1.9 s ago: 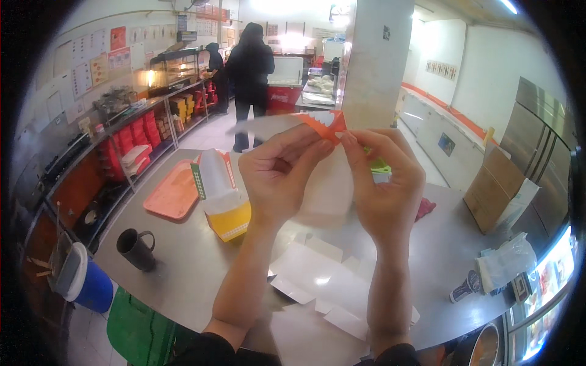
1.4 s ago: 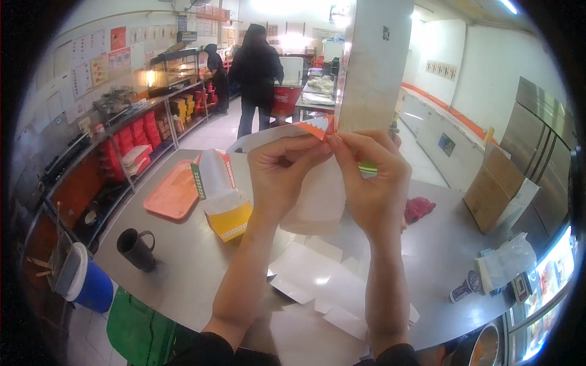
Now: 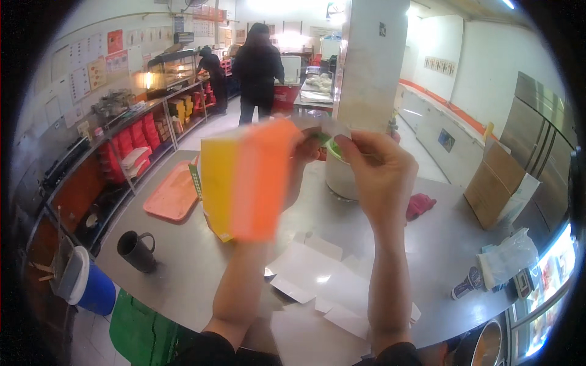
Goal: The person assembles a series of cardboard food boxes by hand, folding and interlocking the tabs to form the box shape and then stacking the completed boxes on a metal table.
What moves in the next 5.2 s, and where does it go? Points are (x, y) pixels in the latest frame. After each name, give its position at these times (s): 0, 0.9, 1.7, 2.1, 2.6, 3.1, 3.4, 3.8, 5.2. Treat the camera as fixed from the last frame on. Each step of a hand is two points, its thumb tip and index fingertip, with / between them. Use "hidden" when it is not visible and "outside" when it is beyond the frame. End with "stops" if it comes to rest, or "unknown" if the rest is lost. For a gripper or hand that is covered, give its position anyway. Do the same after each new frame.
orange, yellow and green cardboard food box: (261, 169) (260, 146) (265, 180) (283, 138) (257, 148) (297, 118) (295, 116) (292, 142) (315, 226)
left hand: (316, 144)/(316, 131) (324, 150)/(327, 139) (324, 154)/(316, 133) (327, 153)/(321, 135) (299, 137)/(281, 124) (334, 158)/(331, 142) (325, 149)/(316, 129) (325, 163)/(322, 141) (311, 132)/(314, 152)
right hand: (343, 145)/(344, 138) (354, 139)/(350, 135) (343, 152)/(336, 138) (323, 160)/(327, 117) (325, 169)/(320, 131) (335, 156)/(343, 123) (356, 138)/(358, 121) (345, 156)/(345, 142) (376, 127)/(357, 139)

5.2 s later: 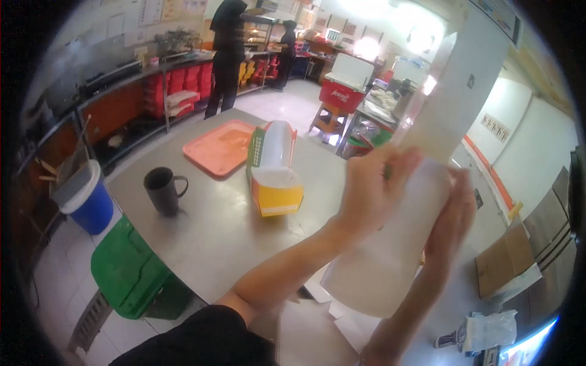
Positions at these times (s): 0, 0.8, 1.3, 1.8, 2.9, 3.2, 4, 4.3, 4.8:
orange, yellow and green cardboard food box: (394, 238) (443, 182) (339, 101) (268, 169) (278, 164) stops
orange, yellow and green cardboard food box: (316, 337) (316, 337) (316, 337) (316, 337) (327, 339) (331, 338) (457, 187) (456, 181) (439, 191)
left hand: (420, 154)/(408, 171) (407, 179)/(429, 163) (361, 104)/(351, 92) (456, 262)/(459, 233) (406, 189)/(409, 174) (407, 243)/(418, 220) (414, 161)/(423, 156) (410, 153)/(407, 142) (414, 175)/(415, 166)
right hand: (462, 173)/(440, 175) (481, 181)/(473, 170) (337, 173)/(397, 117) (268, 164)/(289, 144) (345, 322)/(360, 304) (363, 311)/(369, 304) (418, 196)/(429, 171) (444, 188)/(458, 187) (437, 184)/(445, 176)

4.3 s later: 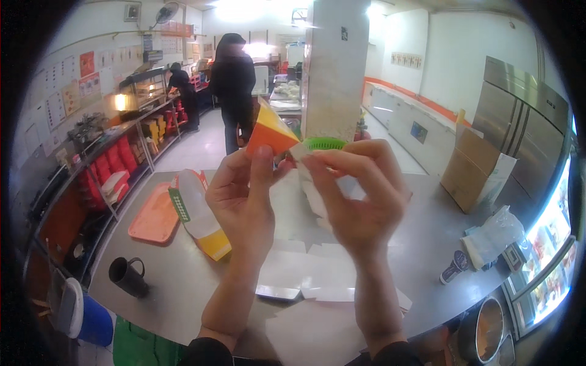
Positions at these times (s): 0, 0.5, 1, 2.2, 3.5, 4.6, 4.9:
orange, yellow and green cardboard food box: (293, 160) (303, 173) (308, 157) (277, 135) (263, 119) (250, 128) (256, 135)
left hand: (262, 152)/(257, 144) (290, 164)/(287, 155) (279, 168)/(275, 155) (245, 159)/(245, 136) (236, 157)/(234, 139) (238, 157)/(235, 144) (248, 154)/(246, 139)
right hand: (311, 164)/(321, 156) (308, 163)/(312, 150) (310, 169)/(315, 161) (297, 173)/(297, 160) (292, 165)/(299, 165) (300, 170)/(305, 158) (307, 169)/(309, 161)

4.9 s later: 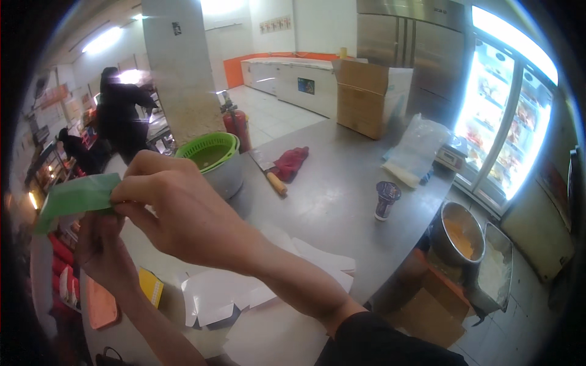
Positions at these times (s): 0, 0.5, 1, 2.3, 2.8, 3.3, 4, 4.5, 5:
orange, yellow and green cardboard food box: (82, 201) (77, 212) (75, 212) (96, 190) (91, 225) (106, 231) (127, 244) (116, 220) (143, 193)
left hand: (104, 212)/(98, 197) (101, 220)/(93, 206) (98, 219)/(93, 210) (117, 204)/(107, 187) (100, 208)/(101, 191) (132, 213)/(121, 198) (138, 201)/(131, 183) (133, 190)/(125, 183) (159, 213)/(140, 177)
right hand: (126, 210)/(124, 201) (116, 213)/(115, 204) (117, 224)/(113, 217) (122, 214)/(111, 169) (127, 219)/(106, 192) (135, 189)/(134, 180) (148, 194)/(126, 175) (165, 203)/(137, 190) (152, 167)/(134, 157)

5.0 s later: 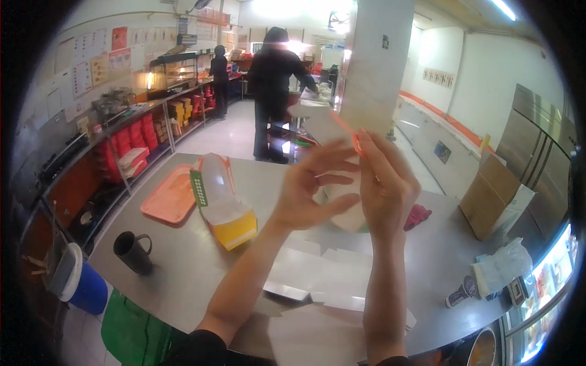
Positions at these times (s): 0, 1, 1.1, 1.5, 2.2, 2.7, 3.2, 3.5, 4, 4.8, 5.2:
orange, yellow and green cardboard food box: (341, 165) (323, 178) (325, 177) (327, 177) (311, 155) (317, 110) (267, 179) (273, 188) (269, 192) (282, 144) (320, 138)
left hand: (344, 189)/(343, 151) (335, 162)/(336, 147) (335, 162)/(336, 149) (333, 162)/(335, 147) (279, 132)/(296, 129) (328, 163)/(333, 156) (322, 159)/(321, 150) (317, 158)/(319, 146) (323, 154)/(316, 142) (295, 140)/(285, 130) (333, 165)/(332, 150)
right hand: (360, 152)/(357, 134) (352, 156)/(355, 149) (351, 156)/(353, 150) (347, 156)/(347, 146) (317, 193)/(314, 156) (350, 157)/(344, 153) (343, 162)/(344, 152) (345, 163)/(343, 151) (340, 169)/(332, 151) (311, 183)/(313, 157) (347, 158)/(351, 144)

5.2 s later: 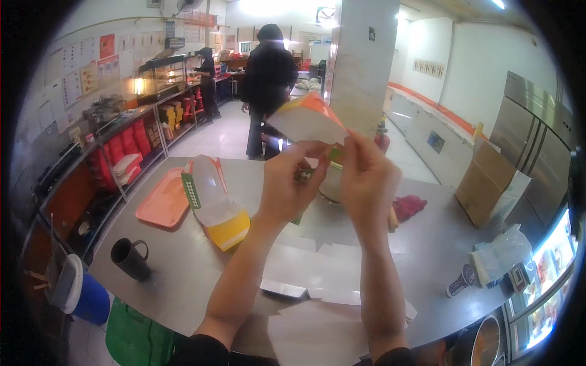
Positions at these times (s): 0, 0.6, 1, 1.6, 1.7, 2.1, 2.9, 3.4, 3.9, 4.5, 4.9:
orange, yellow and green cardboard food box: (309, 133) (297, 144) (273, 129) (317, 197) (311, 230) (311, 220) (333, 167) (328, 161) (224, 153) (225, 199) (217, 200)
left hand: (325, 159)/(322, 144) (318, 161)/(320, 147) (274, 140)/(275, 127) (293, 142)/(306, 154) (300, 142)/(313, 157) (296, 144)/(294, 151) (326, 177)/(324, 159) (305, 175)/(304, 158) (200, 150)/(221, 143) (202, 213)/(190, 202) (199, 212)/(183, 207)
right hand: (338, 151)/(341, 136) (332, 157)/(332, 148) (307, 183)/(296, 143) (357, 156)/(362, 141) (332, 163)/(343, 136) (368, 151)/(351, 150) (390, 140)/(382, 135) (361, 132)/(361, 135) (235, 196)/(270, 108) (215, 220)/(237, 185) (336, 296)/(337, 268)

